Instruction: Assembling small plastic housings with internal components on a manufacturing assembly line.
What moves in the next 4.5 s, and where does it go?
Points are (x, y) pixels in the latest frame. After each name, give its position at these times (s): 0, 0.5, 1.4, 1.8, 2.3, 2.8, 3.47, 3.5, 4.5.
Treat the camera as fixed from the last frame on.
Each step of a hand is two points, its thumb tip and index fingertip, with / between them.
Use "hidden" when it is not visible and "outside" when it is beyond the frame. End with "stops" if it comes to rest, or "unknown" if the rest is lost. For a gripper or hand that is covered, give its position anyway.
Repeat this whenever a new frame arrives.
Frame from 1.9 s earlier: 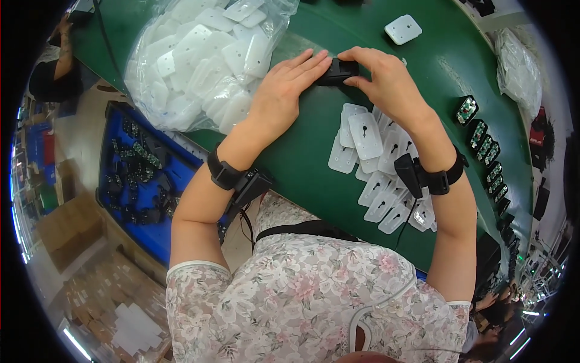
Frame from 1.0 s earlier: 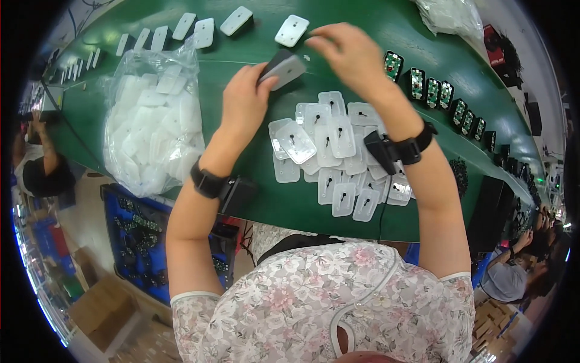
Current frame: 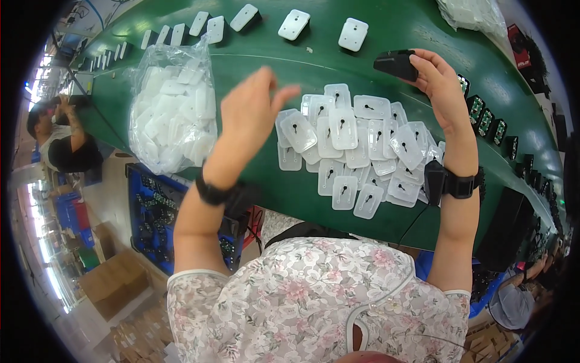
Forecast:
black housing with circuit board: (397, 64) (372, 76) (342, 90) (292, 128) (303, 137) (321, 174) (304, 59) (296, 59) (261, 90)
translucent white cover: (298, 132) (289, 123) (224, 109) (224, 109) (224, 109) (224, 109) (263, 94) (264, 92) hidden
left hand: (301, 92)/(278, 83) (303, 143)/(307, 118) (273, 127)/(268, 89) (299, 150)/(285, 95) (315, 166)/(294, 106) (310, 187)/(323, 134) (267, 107)/(252, 85) (266, 104)/(254, 81) (248, 111)/(255, 85)
right hand: (413, 56)/(407, 50) (401, 67)/(374, 70) (365, 73)/(328, 82) (335, 118)/(339, 103) (324, 145)/(323, 134) (342, 186)/(311, 122) (308, 63)/(306, 46) (304, 66)/(301, 45) (278, 93)/(265, 79)

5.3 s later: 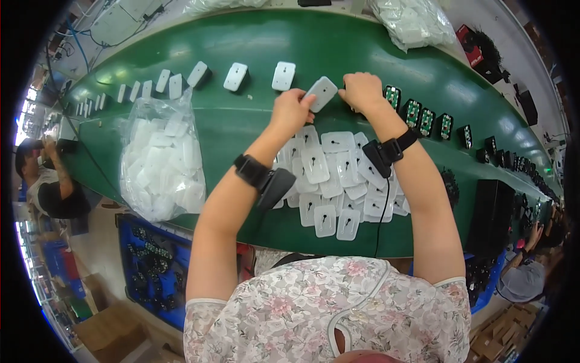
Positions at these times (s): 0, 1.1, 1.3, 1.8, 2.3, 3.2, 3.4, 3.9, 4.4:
black housing with circuit board: (320, 95) (309, 84) stops
translucent white cover: (321, 93) (309, 82) stops
black housing with circuit board: (357, 105) (300, 163) (301, 186) (296, 194) (292, 196) (305, 208) (310, 208) (303, 202) (302, 212)
left hand: (312, 96)/(309, 100) (292, 168)/(294, 135) (292, 187)/(297, 155) (302, 206)/(293, 165) (292, 210)/(286, 167) (301, 212)/(300, 186) (297, 209)/(296, 184) (275, 209)/(265, 168) (277, 186)/(295, 181)
right hand: (339, 92)/(350, 87) (327, 151)/(331, 131) (315, 185)/(313, 174) (312, 190)/(315, 180) (308, 196)/(308, 178) (305, 198)/(304, 193) (303, 195)/(303, 187) (298, 207)/(305, 193) (328, 231)/(271, 185)

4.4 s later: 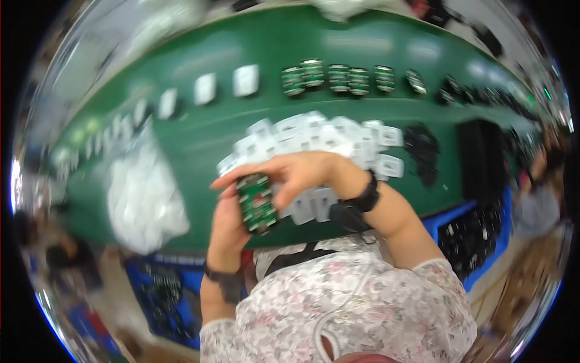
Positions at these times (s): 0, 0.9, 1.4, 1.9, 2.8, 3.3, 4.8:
black housing with circuit board: (256, 202) (244, 104) (205, 148) (205, 157) (194, 149) (215, 140) (277, 69)
translucent white cover: hidden (215, 159) (199, 162) (199, 159) (199, 154) (217, 140) (277, 67)
black housing with circuit board: (313, 73) (313, 73) (313, 73) (313, 73) (313, 73) (313, 73) (359, 51)
left hand: (234, 184)/(253, 175) (215, 158)/(203, 155) (193, 172)/(184, 148) (198, 179)/(198, 157) (202, 161)/(190, 152) (213, 147)/(214, 144) (269, 68)/(261, 82)
right hand: (282, 214)/(224, 185) (247, 103)/(245, 94) (220, 141)/(202, 133) (220, 147)/(202, 143) (195, 147)/(182, 137) (211, 130)/(207, 125) (354, 50)/(356, 34)

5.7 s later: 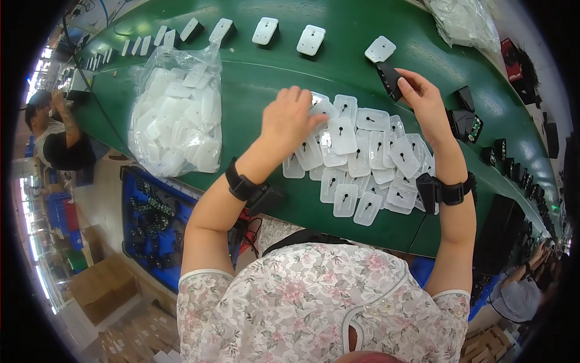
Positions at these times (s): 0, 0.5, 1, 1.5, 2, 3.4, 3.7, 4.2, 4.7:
black housing with circuit board: (390, 80) (363, 79) (356, 77) (297, 69) (270, 96) (391, 59) (394, 62) (394, 59) (393, 56)
translucent white cover: (323, 112) (319, 122) (309, 113) (280, 91) (271, 104) (392, 58) (395, 61) (395, 58) (394, 55)
black housing with circuit board: (428, 107) (428, 107) (428, 107) (428, 107) (428, 107) (428, 107) (413, 100) (409, 72) (305, 88)
left hand: (320, 117)/(307, 102) (308, 134)/(300, 116) (295, 124)/(290, 109) (279, 106)/(265, 84) (250, 110)/(263, 89) (384, 57)/(379, 67) (386, 59)/(381, 68) (388, 50)/(378, 51) (289, 82)/(287, 84)
right hand: (399, 79)/(395, 70) (374, 75)/(368, 71) (367, 73)/(361, 68) (309, 74)/(303, 56) (287, 93)/(276, 82) (415, 83)/(421, 66) (414, 111)/(417, 91) (428, 71)/(406, 74) (319, 99)/(318, 67)

